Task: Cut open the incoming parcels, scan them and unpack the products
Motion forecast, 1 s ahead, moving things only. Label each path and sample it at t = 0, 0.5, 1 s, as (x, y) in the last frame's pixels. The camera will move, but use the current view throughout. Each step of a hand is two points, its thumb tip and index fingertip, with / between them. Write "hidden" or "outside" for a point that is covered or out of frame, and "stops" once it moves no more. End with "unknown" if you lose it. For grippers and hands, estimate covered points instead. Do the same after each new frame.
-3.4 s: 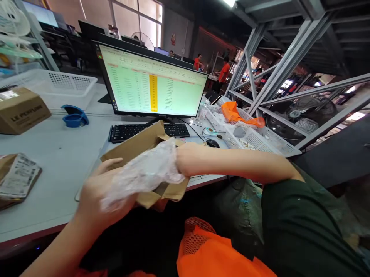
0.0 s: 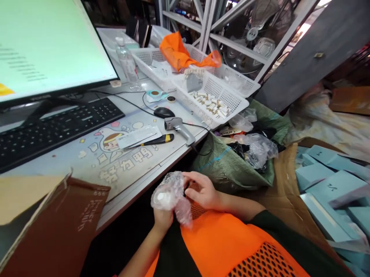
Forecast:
open brown cardboard box: (49, 227) (49, 227) outside
clear bubble wrap sleeve: (172, 197) (204, 164) hidden
white cosmetic bottle with clear cap: (166, 199) (206, 159) hidden
left hand: (176, 195)/(173, 187) (172, 178)/(176, 170) (106, 226)/(100, 214)
right hand: (180, 196)/(176, 173) (201, 165)/(200, 146) (183, 78)/(183, 67)

